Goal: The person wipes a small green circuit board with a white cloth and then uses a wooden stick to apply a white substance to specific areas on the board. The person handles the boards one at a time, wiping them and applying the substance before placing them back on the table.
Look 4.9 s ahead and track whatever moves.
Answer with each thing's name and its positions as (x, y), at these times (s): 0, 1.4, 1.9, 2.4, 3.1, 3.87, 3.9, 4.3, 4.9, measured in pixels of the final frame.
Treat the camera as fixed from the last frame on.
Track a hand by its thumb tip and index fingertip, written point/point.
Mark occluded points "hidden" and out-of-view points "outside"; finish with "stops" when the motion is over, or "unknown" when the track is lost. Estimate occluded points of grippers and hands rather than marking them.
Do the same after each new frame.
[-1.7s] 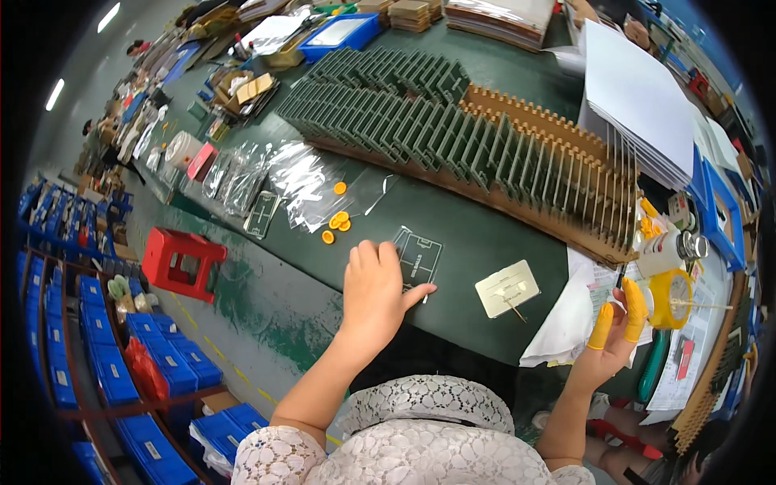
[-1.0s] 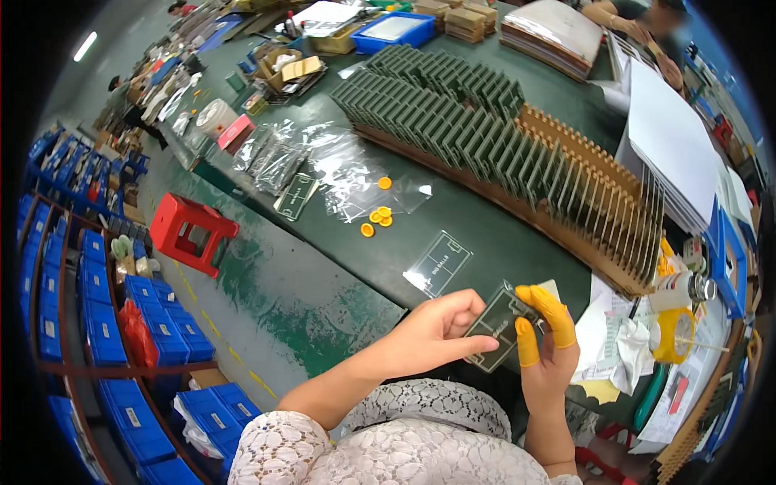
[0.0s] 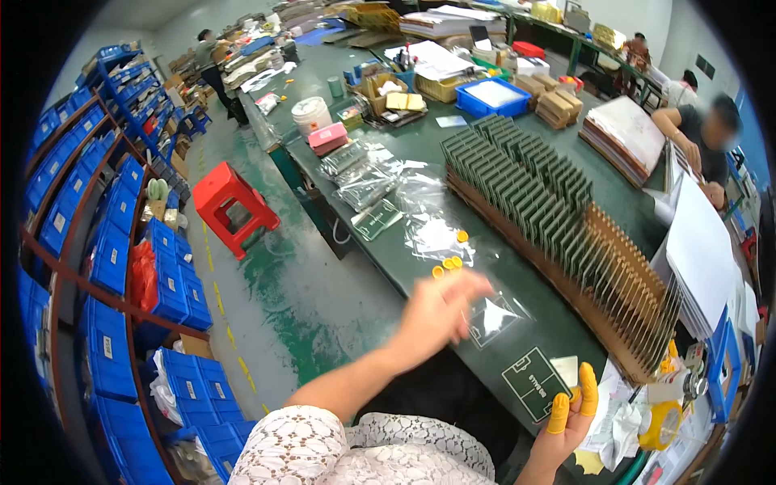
small green board with football-pitch print: (537, 384) (514, 368) (531, 374) (509, 342) (493, 336) (537, 360) (538, 360) (549, 367) (513, 334)
short wooden stick: (552, 391) (552, 391) (552, 391) (553, 390) (555, 385) (568, 396) (567, 396) (568, 400) (556, 386)
left hand: (474, 283)/(486, 291) (510, 359)/(515, 344) (531, 361)/(537, 351) (509, 328)/(511, 323) (491, 323)/(492, 318) (518, 362)/(529, 357) (519, 362)/(530, 358) (530, 373)/(536, 363) (504, 328)/(502, 318)
right hand: (558, 398)/(582, 367) (606, 414)/(616, 404) (609, 397)/(614, 392) (550, 408)/(560, 404) (557, 402)/(565, 400) (560, 408)/(573, 403) (557, 409)/(571, 404) (556, 411)/(572, 404) (545, 401)/(557, 395)

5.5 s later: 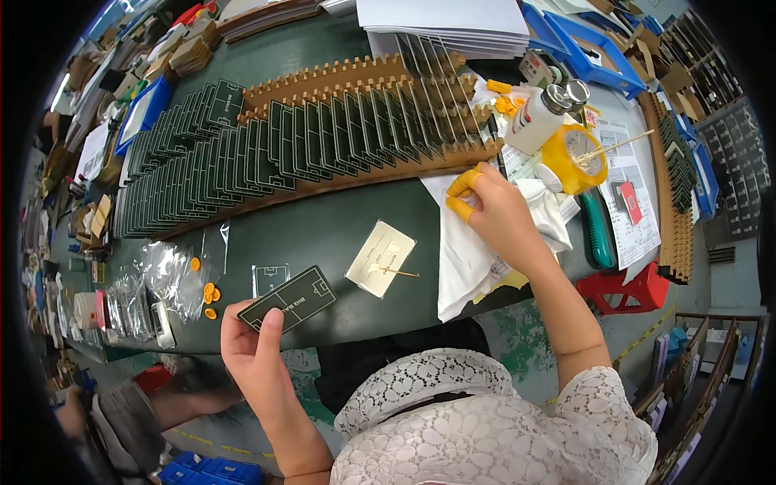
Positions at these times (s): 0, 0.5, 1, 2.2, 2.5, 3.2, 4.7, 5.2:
small green board with football-pitch print: (287, 301) (309, 295) (317, 300) (337, 295) (340, 299) (365, 291) (392, 276) (390, 282)
white wiping cloth: (464, 252) (488, 246) (500, 216) (509, 228) (513, 230) (581, 167) (533, 210) (536, 217)
left hand: (273, 310)/(261, 305) (295, 304)/(282, 301) (295, 312)/(282, 297) (323, 301)/(306, 298) (327, 305)/(311, 300) (354, 295)/(336, 291) (372, 276)/(370, 262) (369, 279)/(368, 263)
right hand: (457, 202)/(461, 192) (539, 219)/(542, 201) (558, 282)/(559, 269) (533, 225)/(535, 212) (536, 232)/(537, 225) (578, 110)/(578, 103) (509, 182)/(495, 173) (513, 198)/(497, 187)

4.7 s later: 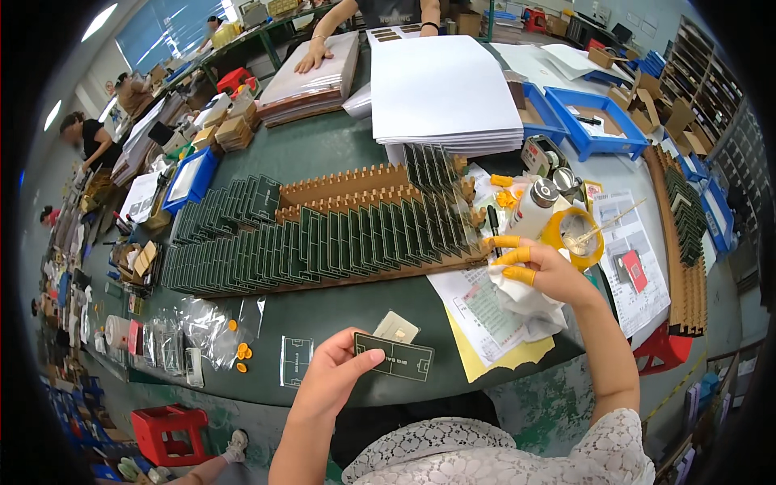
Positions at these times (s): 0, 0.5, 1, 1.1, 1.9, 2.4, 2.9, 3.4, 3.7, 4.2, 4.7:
small green board with football-pitch print: (394, 356) (392, 362) (391, 366) (391, 364) (409, 359) (462, 364) (472, 370) (466, 375) (465, 374) (442, 359) (428, 356)
white wiping cloth: (529, 297) (530, 305) (527, 309) (527, 309) (531, 306) (532, 315) (505, 350) (493, 358) (490, 357) (496, 352) (527, 338)
left hand: (377, 356)/(377, 344) (375, 358)/(376, 345) (377, 363)/(370, 356) (377, 362)/(371, 356) (396, 365)/(392, 355) (450, 364)/(447, 354) (463, 373)/(462, 362) (463, 380)/(460, 369) (462, 378)/(459, 367) (435, 361)/(431, 351) (411, 360)/(407, 348)
right hand: (505, 274)/(493, 267) (507, 289)/(493, 280) (509, 299)/(493, 290) (508, 300)/(492, 291) (521, 291)/(507, 280) (534, 317)/(522, 298) (519, 365)/(500, 348) (511, 375)/(500, 356) (506, 374)/(504, 354) (516, 370)/(503, 349) (533, 341)/(516, 322)

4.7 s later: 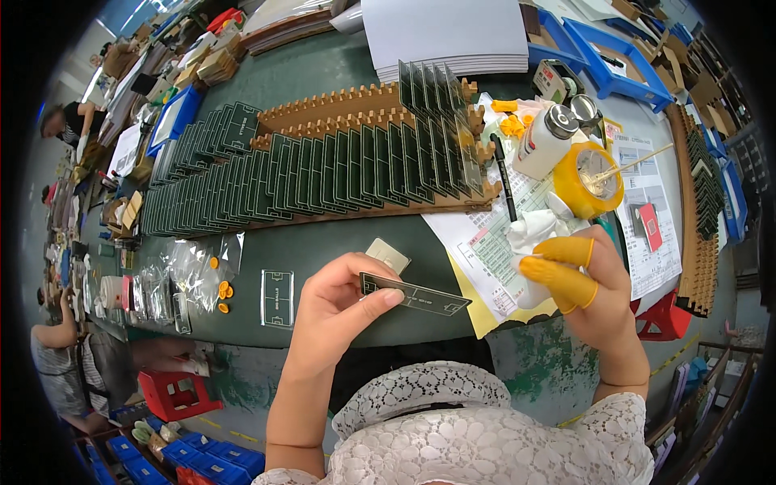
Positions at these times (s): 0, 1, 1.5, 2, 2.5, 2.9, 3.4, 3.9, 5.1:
small green board with football-pitch print: (415, 295) (387, 301) (362, 298) (378, 313) (294, 296) (282, 298) (280, 300) (289, 299) (331, 309)
white wiping cloth: (533, 281) (531, 244) stops
left hand: (395, 299)/(390, 284) (379, 307)/(382, 297) (354, 303)/(342, 294) (371, 327)/(359, 321) (290, 307)/(280, 307) (280, 307)/(268, 306) (279, 311)/(267, 308) (290, 312)/(277, 308) (339, 312)/(324, 303)
right hand: (541, 287)/(524, 261) (473, 284)/(459, 250) (464, 271)/(439, 225) (411, 285)/(410, 226) (415, 293)/(417, 282) (419, 293)/(418, 282) (425, 292)/(423, 289) (408, 295)/(413, 287) (407, 311)/(406, 298)

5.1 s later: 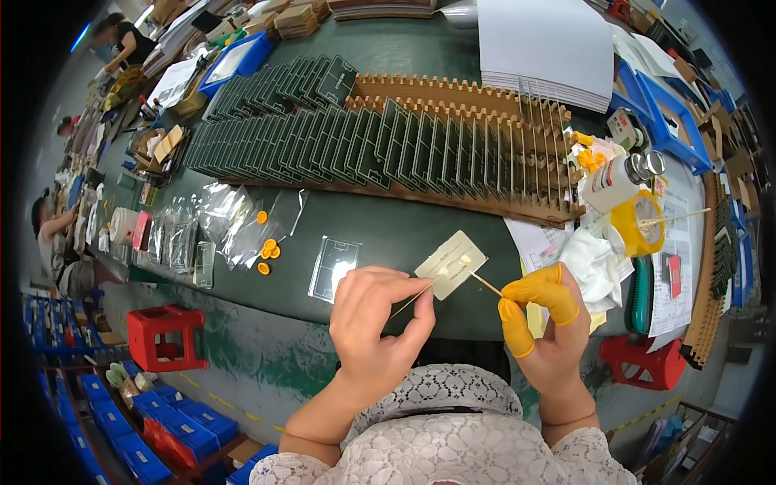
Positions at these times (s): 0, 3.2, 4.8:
short wooden stick: (487, 285) (471, 292) (483, 277)
right hand: (499, 305)/(511, 291) (485, 313)/(497, 298) (496, 301)/(509, 286)

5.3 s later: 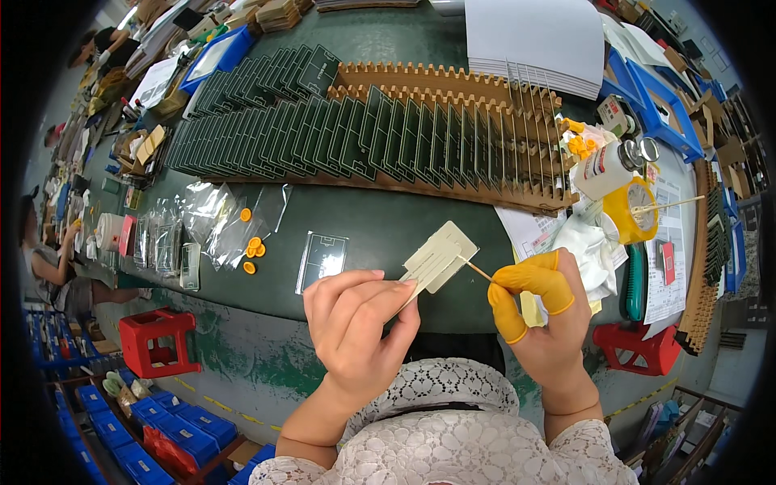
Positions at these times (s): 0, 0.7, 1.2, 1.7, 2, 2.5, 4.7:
short wooden stick: (478, 269) (471, 276) (473, 274) (479, 268) (479, 268) (503, 263) (467, 282)
right hand: (492, 293)/(503, 276) (489, 297)/(500, 281) (489, 296)/(501, 279) (493, 293)/(504, 278) (495, 292)/(505, 275) (510, 285)/(524, 273) (484, 302)/(498, 282)

